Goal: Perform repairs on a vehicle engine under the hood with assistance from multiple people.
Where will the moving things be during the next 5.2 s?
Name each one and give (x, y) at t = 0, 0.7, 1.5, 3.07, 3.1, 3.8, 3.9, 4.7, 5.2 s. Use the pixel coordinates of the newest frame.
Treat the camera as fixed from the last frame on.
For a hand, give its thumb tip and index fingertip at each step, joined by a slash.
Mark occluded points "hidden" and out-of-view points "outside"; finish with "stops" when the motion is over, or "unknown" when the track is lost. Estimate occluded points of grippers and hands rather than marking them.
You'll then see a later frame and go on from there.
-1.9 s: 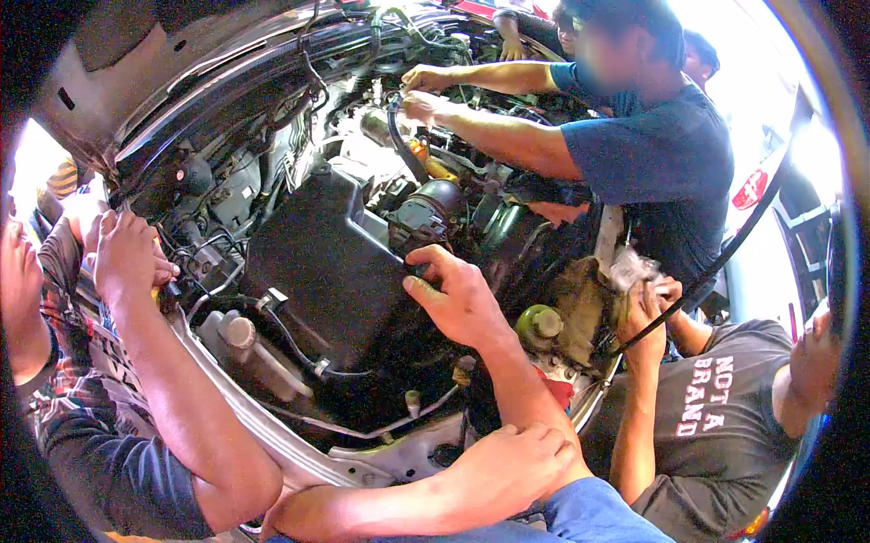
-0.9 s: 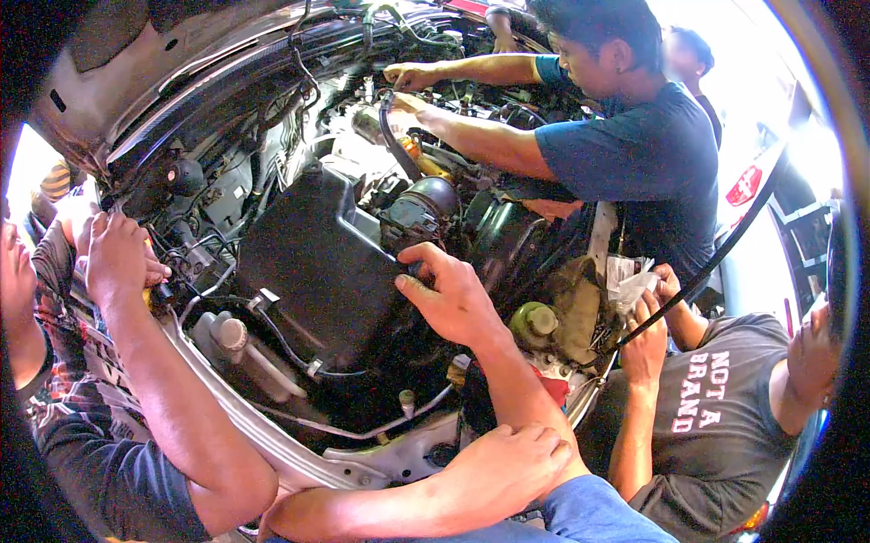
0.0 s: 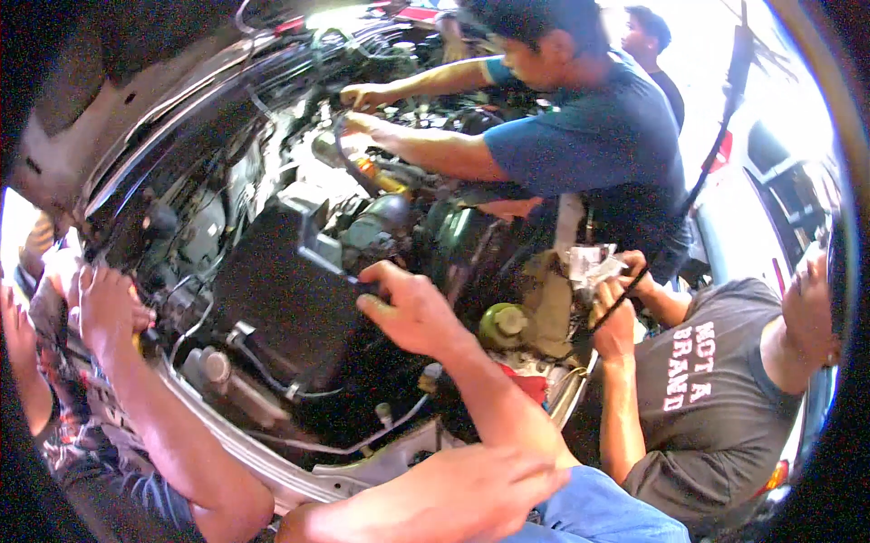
left hand: (528, 503)/(552, 466) (141, 269)/(145, 255) (505, 391)/(509, 365) (479, 360)/(483, 344) (479, 360)/(483, 345) (483, 358)/(482, 344) stops

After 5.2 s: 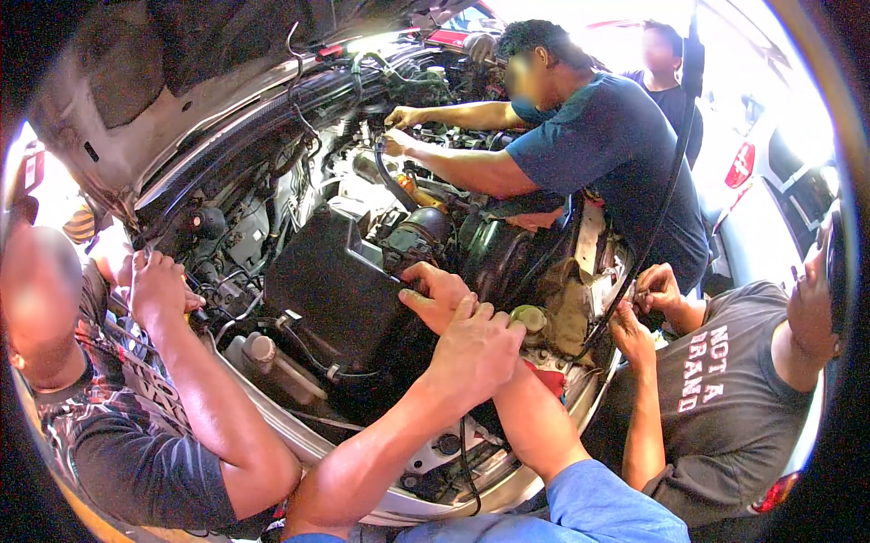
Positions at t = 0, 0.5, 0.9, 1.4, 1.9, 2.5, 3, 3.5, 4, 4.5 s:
right hand: (401, 294)/(406, 274) (401, 295)/(407, 274) (400, 295)/(406, 274) (395, 291)/(406, 274) (396, 292)/(406, 275) (395, 291)/(404, 275) (394, 290)/(405, 275) (400, 300)/(413, 288) (490, 322)/(481, 311) (511, 348)/(499, 337)

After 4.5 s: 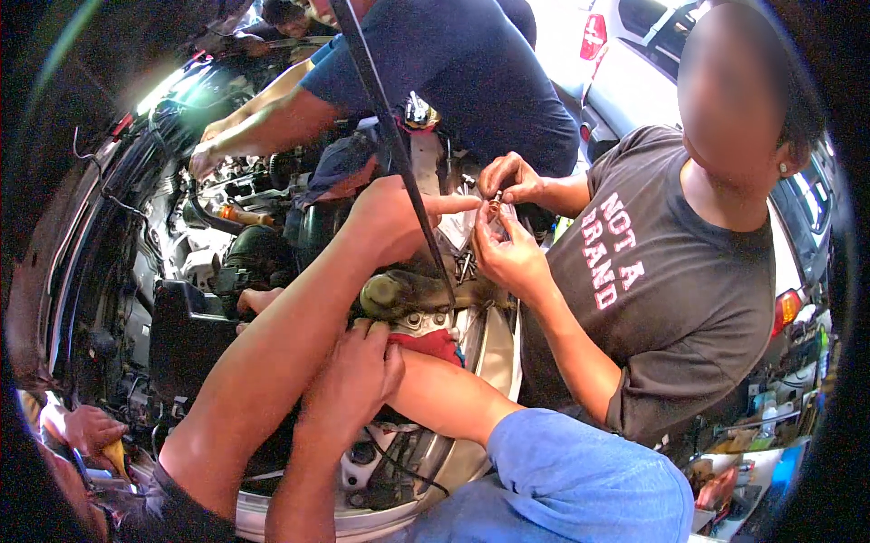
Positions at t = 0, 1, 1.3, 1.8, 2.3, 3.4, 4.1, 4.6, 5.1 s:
left hand: (424, 217)/(469, 202) (393, 181)/(458, 183) (389, 199)/(449, 190) (387, 350)/(374, 330) (389, 350)/(374, 336) (402, 342)/(381, 336) stops
right hand: (365, 334)/(345, 330) (387, 355)/(363, 340) (372, 342)/(354, 332) (243, 333)/(249, 311) (244, 336)/(246, 311) (255, 329)/(252, 305) (260, 327)/(257, 301) (253, 330)/(253, 308) (247, 322)/(247, 302)

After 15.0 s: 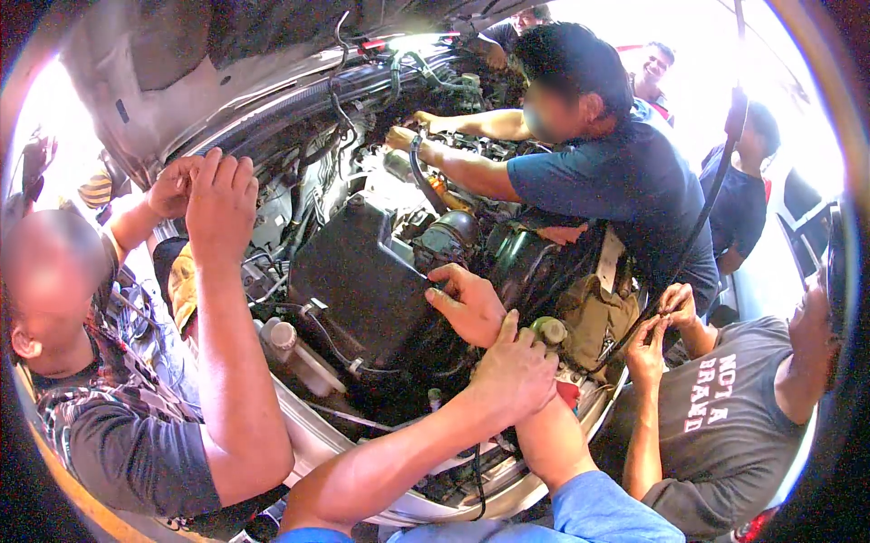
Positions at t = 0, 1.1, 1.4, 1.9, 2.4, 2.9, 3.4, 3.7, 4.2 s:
left hand: (550, 381)/(535, 366) (549, 381)/(537, 363) (548, 383)/(538, 362) (550, 382)/(538, 364) (551, 383)/(537, 366) (553, 383)/(542, 366) (562, 367)/(548, 353) (570, 357)/(555, 342) (565, 357)/(550, 345)

